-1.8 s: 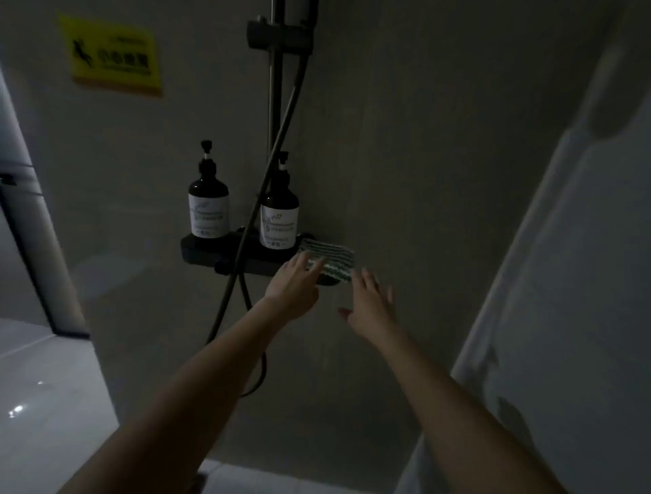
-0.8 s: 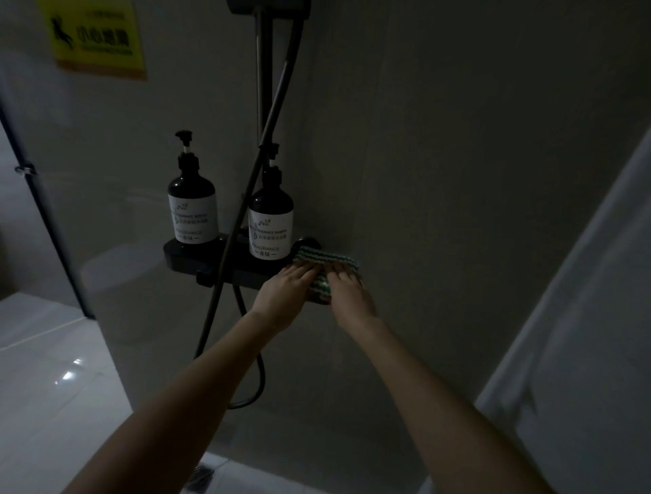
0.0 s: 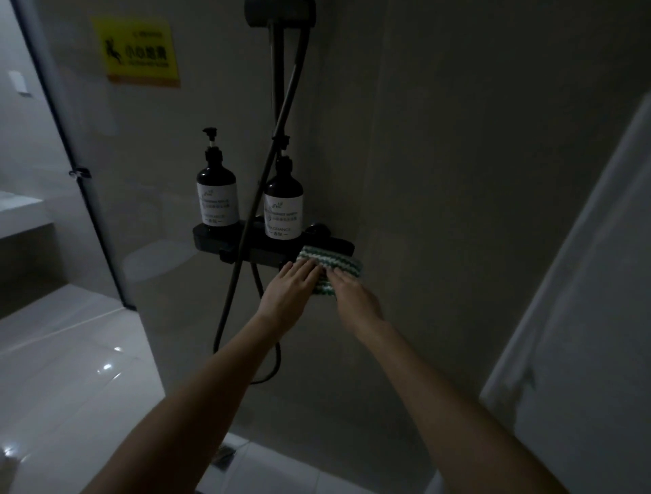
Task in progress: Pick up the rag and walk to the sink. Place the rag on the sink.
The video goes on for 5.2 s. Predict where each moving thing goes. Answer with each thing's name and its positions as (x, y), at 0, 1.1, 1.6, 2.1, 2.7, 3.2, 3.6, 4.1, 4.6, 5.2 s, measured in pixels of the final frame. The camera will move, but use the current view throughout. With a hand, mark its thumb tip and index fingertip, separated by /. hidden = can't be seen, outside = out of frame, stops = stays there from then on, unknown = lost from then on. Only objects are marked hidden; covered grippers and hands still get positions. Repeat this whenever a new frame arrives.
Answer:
green and white zigzag rag: (328, 270) (21, 322) outside outside outside outside outside outside outside outside
left hand: (304, 283)/(319, 256) outside outside outside outside outside outside outside outside outside
right hand: (344, 287)/(329, 259) (23, 313)/(15, 304) outside outside outside outside outside outside outside outside

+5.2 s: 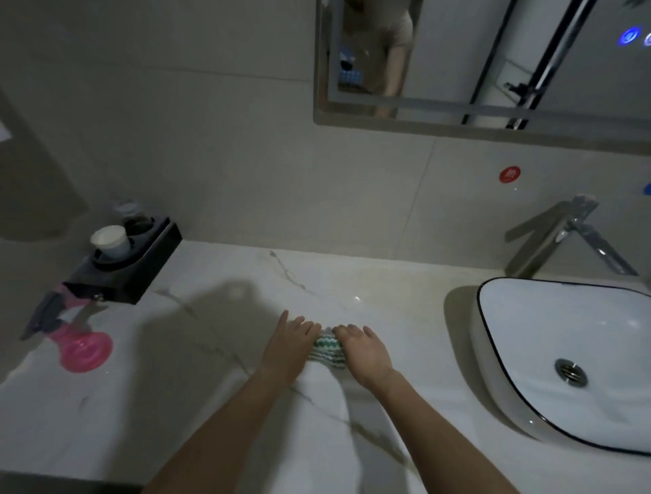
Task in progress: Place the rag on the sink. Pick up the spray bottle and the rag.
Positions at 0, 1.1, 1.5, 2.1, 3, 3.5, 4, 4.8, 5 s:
green and white zigzag rag: (328, 348) (323, 370) (326, 378) stops
pink spray bottle with grey trigger: (73, 337) (73, 337) (73, 337) (73, 337) (73, 337) (73, 337) (78, 340) (121, 344) (171, 346)
left hand: (300, 353)/(304, 356) (294, 396)/(307, 390) (305, 422)/(307, 381) (258, 415)/(259, 374) (45, 373)/(10, 351) (73, 349)/(44, 327) (85, 337)/(75, 343) (131, 324)/(121, 333) (179, 327)/(170, 336)
right hand: (344, 341)/(333, 326) (341, 392)/(333, 386) (334, 435)/(337, 424) (312, 422)/(328, 414) (145, 365)/(154, 324) (112, 350)/(126, 325) (123, 348)/(134, 321) (162, 355)/(181, 341) (208, 348)/(217, 309)

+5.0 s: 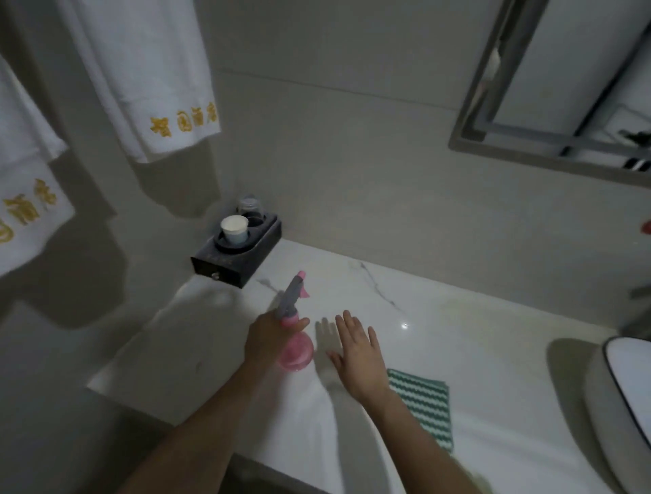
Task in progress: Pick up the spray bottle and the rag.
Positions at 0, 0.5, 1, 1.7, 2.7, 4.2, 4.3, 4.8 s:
green and white zigzag rag: (419, 409) (419, 409) (419, 409) (419, 409) (419, 409) (417, 405) (426, 389) (489, 306)
pink spray bottle with grey trigger: (293, 334) (350, 379) (355, 387) (360, 389) (365, 386) (364, 384) (371, 377) (457, 298)
left hand: (308, 318)/(295, 324) (364, 367)/(353, 368) (384, 393)/(340, 340) (394, 379)/(368, 329) (384, 367)/(376, 344) (381, 359)/(382, 338) (393, 352)/(388, 331) (494, 255)/(490, 234)
right hand: (330, 343)/(339, 308) (393, 410)/(399, 368) (401, 427)/(405, 385) (393, 409)/(407, 374) (393, 422)/(404, 396) (405, 420)/(402, 407) (423, 391)/(421, 383) (519, 289)/(495, 284)

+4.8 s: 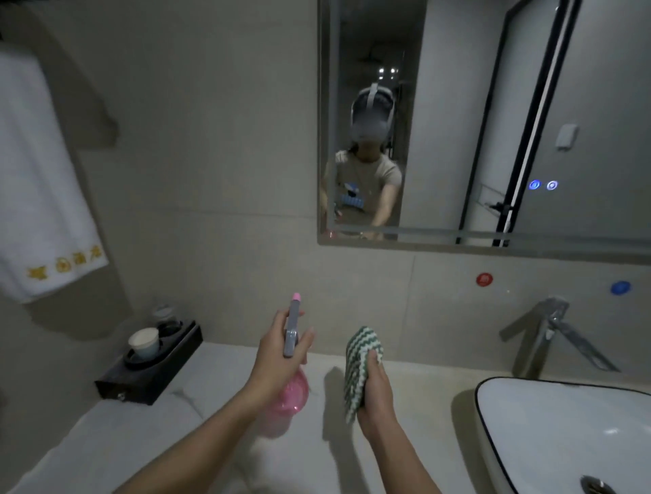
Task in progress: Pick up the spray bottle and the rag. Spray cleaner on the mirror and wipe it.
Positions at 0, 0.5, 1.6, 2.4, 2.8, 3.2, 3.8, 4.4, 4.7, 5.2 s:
green and white zigzag rag: (361, 371) (411, 270) (404, 272) (398, 236) (419, 232) (454, 242) (471, 251) (466, 247) (455, 234) (445, 199)
pink spray bottle with grey trigger: (291, 372) (338, 290) (330, 304) (334, 262) (354, 255) (385, 260) (395, 269) (394, 265) (378, 236) (375, 181)
left hand: (312, 329)/(307, 314) (364, 237)/(356, 227) (347, 252)/(342, 247) (346, 223)/(346, 223) (369, 215)/(368, 213) (404, 219)/(403, 218) (410, 231)/(410, 233) (410, 225)/(408, 225) (396, 195)/(396, 194) (392, 141)/(396, 148)
right hand: (364, 351)/(355, 351) (421, 248)/(405, 245) (411, 249)/(399, 248) (403, 216)/(399, 219) (426, 212)/(420, 215) (464, 222)/(454, 223) (481, 233)/(476, 237) (476, 229)/(468, 232) (464, 214)/(456, 216) (451, 179)/(443, 182)

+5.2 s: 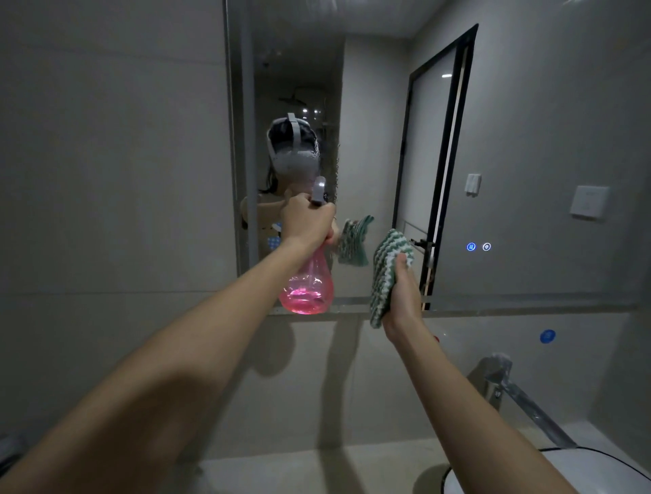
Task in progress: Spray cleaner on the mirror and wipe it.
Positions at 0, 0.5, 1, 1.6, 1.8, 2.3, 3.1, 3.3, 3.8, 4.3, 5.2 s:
green and white zigzag rag: (390, 275) (393, 251) (361, 146) (293, 139) (286, 150) (305, 212) (344, 159) (349, 197) (319, 274) (403, 178) (360, 288)
pink spray bottle with grey trigger: (308, 262) (305, 266) (241, 244) (237, 242) (233, 253) (243, 269) (266, 262) (264, 272) (259, 302) (300, 278) (276, 310)
left hand: (325, 213)/(331, 222) (315, 216)/(318, 216) (259, 199)/(265, 195) (249, 197)/(255, 189) (245, 209)/(250, 206) (256, 230)/(257, 231) (279, 222)/(285, 213) (276, 232)/(278, 228) (275, 263)/(281, 254) (314, 238)/(319, 230) (292, 276)/(298, 268)
right hand: (396, 254)/(384, 253) (396, 228)/(387, 229) (347, 120)/(368, 112) (254, 146)/(272, 112) (249, 159)/(263, 124) (275, 226)/(282, 193) (310, 171)/(325, 135) (316, 206)/(331, 175) (296, 290)/(300, 258) (370, 186)/(388, 155) (330, 295)/(348, 268)

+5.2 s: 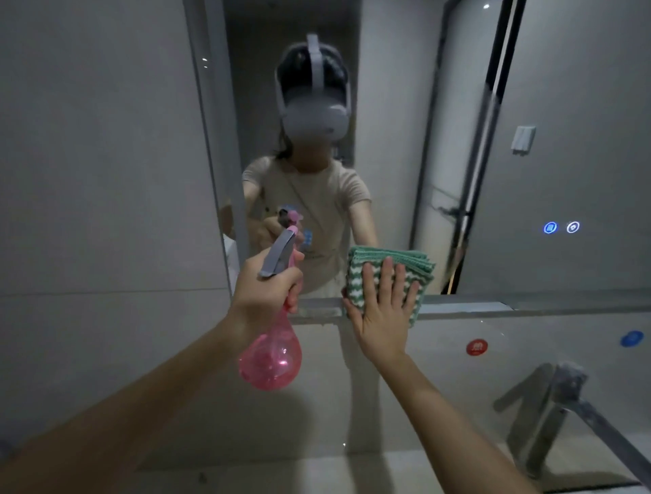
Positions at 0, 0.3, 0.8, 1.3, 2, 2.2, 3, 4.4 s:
green and white zigzag rag: (389, 286) (313, 303) (271, 303) (258, 164) (287, 77) (364, 66) (392, 48) outside
pink spray bottle with grey trigger: (273, 324) (246, 332) (189, 336) (177, 317) (194, 284) (215, 257) (238, 181) (272, 39)
left hand: (294, 275)/(302, 263) (272, 281)/(279, 270) (213, 281)/(221, 272) (196, 262)/(205, 244) (216, 227)/(227, 211) (238, 200)/(250, 186) (259, 106)/(269, 94) outside
right hand: (348, 294)/(372, 260) (281, 325)/(290, 285) (244, 326)/(243, 285) (220, 180)/(222, 130) (243, 100)/(254, 41) (311, 81)/(335, 21) (331, 35)/outside outside

